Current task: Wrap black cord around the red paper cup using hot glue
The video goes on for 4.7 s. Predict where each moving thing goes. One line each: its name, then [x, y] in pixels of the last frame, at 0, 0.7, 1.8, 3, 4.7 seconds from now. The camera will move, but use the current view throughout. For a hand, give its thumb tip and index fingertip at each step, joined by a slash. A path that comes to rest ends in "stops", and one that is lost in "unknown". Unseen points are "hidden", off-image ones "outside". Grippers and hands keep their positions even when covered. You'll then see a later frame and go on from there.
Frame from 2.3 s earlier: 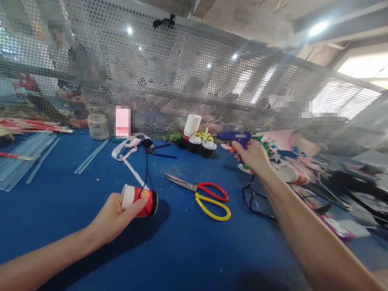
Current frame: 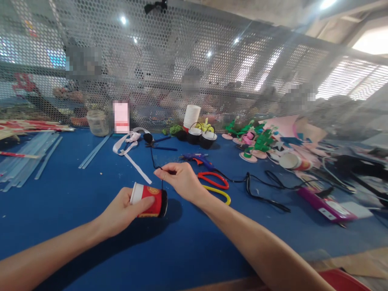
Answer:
red paper cup: [149, 200] [149, 202] [149, 202] [145, 190] hidden
left hand: [157, 198]/[151, 209] [155, 206]/[140, 218] [154, 209]/[139, 221] [151, 182]/[155, 187] unknown
right hand: [155, 171]/[157, 178] [154, 179]/[155, 186] [154, 184]/[155, 189] [159, 195]/[169, 198] [198, 156]/[200, 153]

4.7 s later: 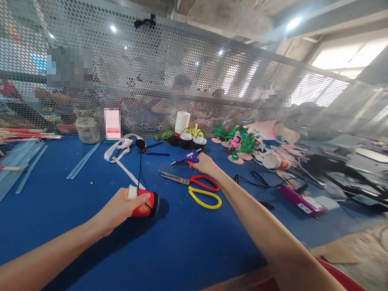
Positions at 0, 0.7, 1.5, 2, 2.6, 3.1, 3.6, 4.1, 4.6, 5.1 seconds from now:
blue hot glue gun: [190, 159] [179, 193] [180, 199] [181, 192] [178, 187] [179, 187] [181, 191] [181, 193] [180, 198] [179, 203]
right hand: [190, 162]/[191, 158] [177, 203]/[183, 209] [179, 205]/[183, 213] [181, 201]/[188, 207] [180, 197]/[184, 205] [180, 197]/[187, 204] [182, 202]/[190, 209] [181, 202]/[187, 208] [182, 206]/[185, 213] [182, 210]/[186, 216]

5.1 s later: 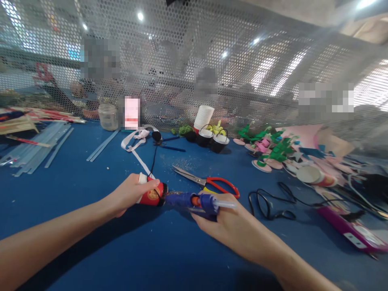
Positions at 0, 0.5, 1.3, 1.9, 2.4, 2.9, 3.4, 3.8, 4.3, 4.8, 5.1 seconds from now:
red paper cup: [152, 191] [153, 192] [155, 192] [153, 191] [153, 189] [154, 191] [158, 192] [157, 193] [160, 201] stops
blue hot glue gun: [195, 203] [198, 194] [195, 183] [209, 181] [219, 147] [198, 154] [203, 157] [213, 160] stops
black cord: [155, 160] [155, 161] [156, 160] [156, 160] [155, 158] [153, 159] [157, 160] [158, 161] [157, 164] [182, 160] [183, 161]
left hand: [162, 180]/[155, 192] [163, 183]/[160, 193] [164, 187]/[152, 201] [163, 181]/[162, 190] [161, 178]/[159, 188] [163, 184]/[157, 195] [167, 194]/[157, 204] [165, 194]/[159, 204] [169, 203]/[161, 215] [170, 191]/[157, 201] [169, 192]/[156, 202]
right hand: [198, 210]/[202, 219] [199, 204]/[201, 210] [193, 195]/[198, 203] [203, 197]/[207, 200] [219, 149]/[219, 160] [188, 156]/[192, 164] [192, 161]/[201, 162] [217, 165]/[220, 166] [149, 182]/[151, 187] [177, 159]/[180, 165] [180, 156]/[184, 165]

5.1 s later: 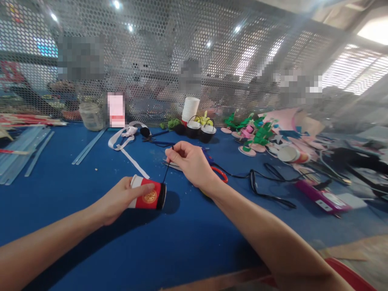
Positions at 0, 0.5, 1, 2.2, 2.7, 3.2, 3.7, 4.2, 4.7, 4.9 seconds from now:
red paper cup: [148, 194] [151, 195] [150, 195] [138, 181] [140, 176] [139, 183] [141, 188] [141, 186] [139, 182] [137, 185]
blue hot glue gun: [206, 154] [206, 154] [206, 154] [206, 154] [206, 154] [206, 154] [206, 154] [195, 151] [195, 152] [187, 170]
black cord: [169, 154] [165, 156] [159, 162] [149, 153] [146, 152] [144, 155] [140, 158] stops
left hand: [158, 186]/[146, 198] [158, 192]/[149, 203] [160, 196]/[146, 207] [144, 167]/[145, 172] [148, 183]/[150, 184] [147, 176]/[147, 184] [150, 179]/[144, 192] [149, 177]/[141, 191] [146, 175]/[137, 188] [147, 176]/[133, 189]
right hand: [166, 150]/[170, 158] [163, 156]/[168, 163] [158, 165]/[162, 172] [159, 183]/[158, 182] [154, 163]/[159, 174] [163, 171]/[160, 170] [163, 170]/[147, 165] [198, 148]/[199, 148] [190, 164]/[191, 167] [182, 184]/[179, 185]

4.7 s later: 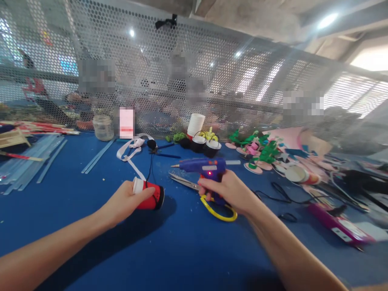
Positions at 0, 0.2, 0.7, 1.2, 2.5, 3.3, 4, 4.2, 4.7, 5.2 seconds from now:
blue hot glue gun: [205, 168] [198, 186] [190, 200] [190, 206] [193, 195] [190, 192] [194, 201] [194, 204] [192, 204] [195, 188]
left hand: [157, 188]/[146, 201] [157, 189]/[143, 201] [157, 189]/[151, 200] [155, 189]/[148, 200] [159, 192]/[144, 204] [159, 196]/[141, 205] [159, 193]/[146, 205] [159, 193]/[145, 204] [158, 191]/[144, 202] [160, 196]/[143, 208]
right hand: [200, 180]/[200, 183] [192, 200]/[188, 201] [188, 210]/[197, 218] [192, 214]/[198, 221] [191, 207]/[200, 215] [189, 203]/[198, 209] [196, 212]/[200, 220] [196, 214]/[202, 223] [195, 214]/[203, 220] [191, 200]/[196, 207]

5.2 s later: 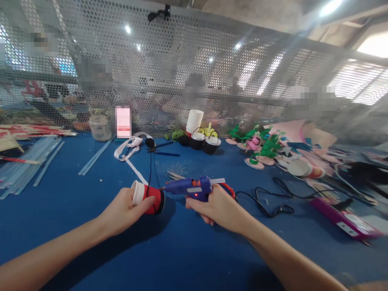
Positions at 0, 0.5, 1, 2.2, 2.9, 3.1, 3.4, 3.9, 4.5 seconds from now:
red paper cup: [148, 199] [143, 191] [146, 196] [150, 204] [149, 203] [147, 201] stops
blue hot glue gun: [192, 188] [205, 152] [210, 168] stops
black cord: [150, 168] [145, 165] [148, 166] [165, 171] [157, 175] [156, 177] [155, 177] [149, 169] [152, 172]
left hand: [156, 196]/[139, 210] [150, 196]/[134, 208] [151, 201]/[143, 215] [158, 202]/[150, 213] [154, 205]/[143, 219] [153, 204]/[143, 217] [152, 201]/[148, 212] [150, 205]/[143, 216] [153, 192]/[159, 192]
right hand: [188, 200]/[193, 207] [205, 155]/[206, 165] [158, 164]/[161, 183] [164, 163]/[167, 172] [159, 176]/[161, 184] [157, 180]/[162, 188] [150, 183]/[162, 191] [168, 165]/[173, 180] [165, 200]/[173, 207]

